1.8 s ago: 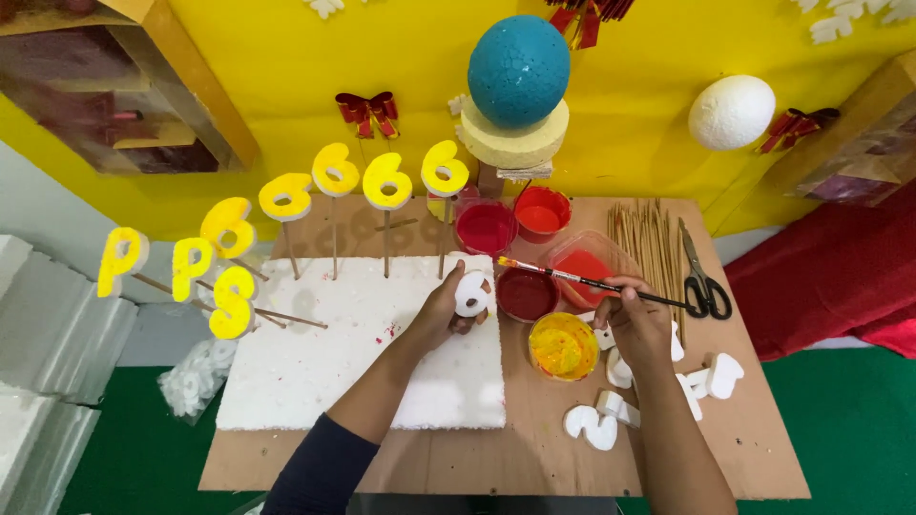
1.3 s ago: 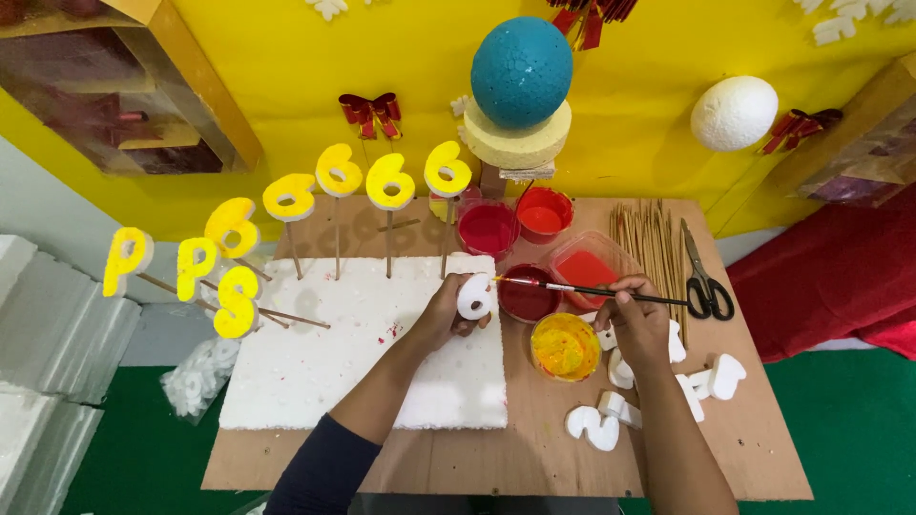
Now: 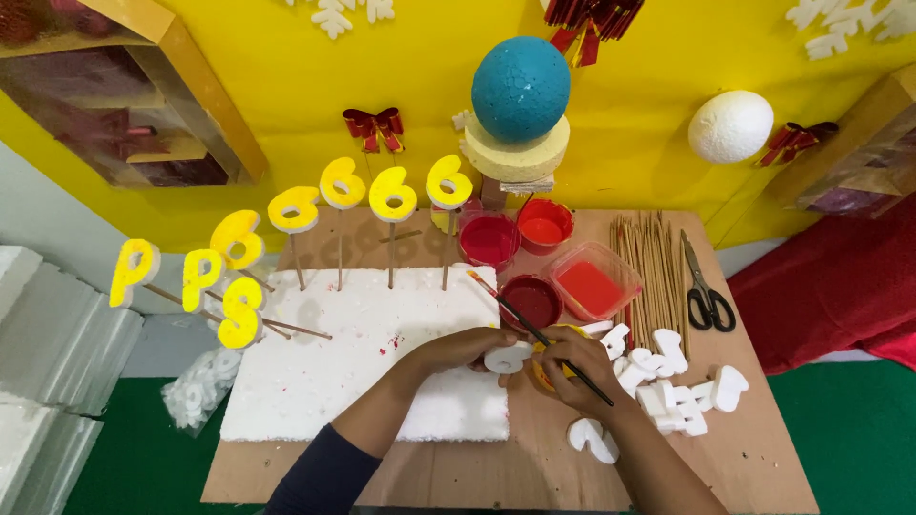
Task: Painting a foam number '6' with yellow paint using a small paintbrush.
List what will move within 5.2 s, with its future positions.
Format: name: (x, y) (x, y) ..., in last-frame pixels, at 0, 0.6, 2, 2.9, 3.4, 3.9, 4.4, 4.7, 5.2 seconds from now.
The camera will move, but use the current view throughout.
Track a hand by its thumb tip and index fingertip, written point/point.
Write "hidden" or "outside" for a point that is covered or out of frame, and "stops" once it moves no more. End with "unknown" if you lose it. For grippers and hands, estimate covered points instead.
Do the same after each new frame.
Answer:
white foam number 6: (507, 358) (504, 344) (482, 302) stops
small black-handled paintbrush: (540, 336) (547, 327) (586, 313) (593, 308) stops
left hand: (524, 334)/(524, 366) (510, 322)/(532, 342) (475, 278)/(505, 302) (476, 274)/(495, 303) stops
right hand: (541, 351)/(541, 359) (548, 338)/(547, 349) (622, 345)/(583, 321) (611, 307)/(618, 308) stops

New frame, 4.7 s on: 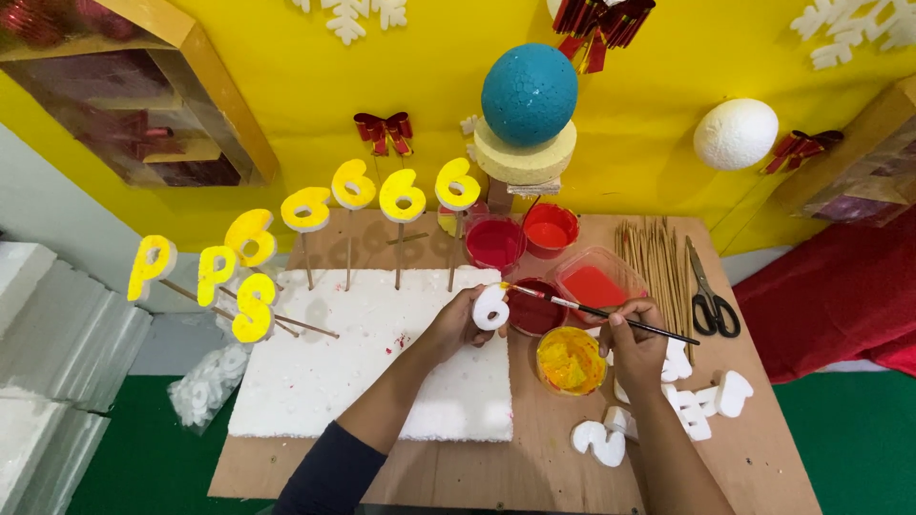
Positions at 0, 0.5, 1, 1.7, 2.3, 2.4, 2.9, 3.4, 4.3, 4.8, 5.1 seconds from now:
left hand: (488, 281)/(501, 309) (486, 279)/(502, 309) (487, 281)/(501, 310) (480, 276)/(511, 304) (466, 272)/(514, 309) stops

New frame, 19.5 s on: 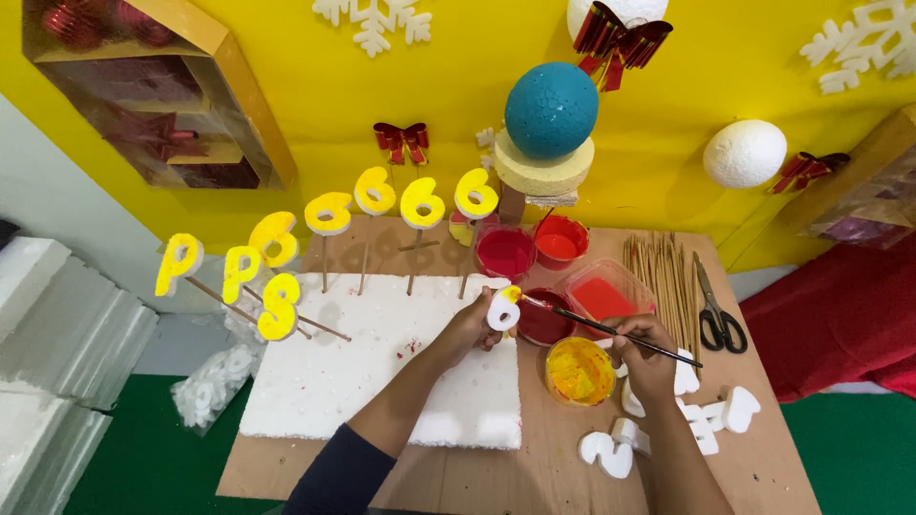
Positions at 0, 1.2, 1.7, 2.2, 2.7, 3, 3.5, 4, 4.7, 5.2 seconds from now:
white foam number 6: (504, 308) (507, 312) (504, 307) (504, 306) (505, 307) (505, 308) (505, 307) (502, 303) (498, 302) (521, 343)
small black-handled paintbrush: (608, 329) (604, 332) (606, 321) (605, 321) (601, 324) (603, 324) (606, 323) (629, 318) (642, 343) (621, 348)
left hand: (484, 284)/(516, 311) (489, 288)/(516, 304) (485, 287)/(512, 304) (486, 284)/(516, 304) (486, 286)/(517, 309) (486, 287)/(516, 309) (485, 289)/(515, 311) (485, 280)/(516, 304) (478, 280)/(508, 304) (513, 314)/(536, 354)
right hand: (616, 335)/(623, 332) (607, 335)/(613, 334) (622, 324)/(625, 323) (619, 323)/(623, 323) (618, 327)/(622, 329) (617, 325)/(622, 326) (624, 325)/(629, 327) (668, 319)/(664, 322) (659, 324)/(643, 344) (622, 328)/(614, 346)

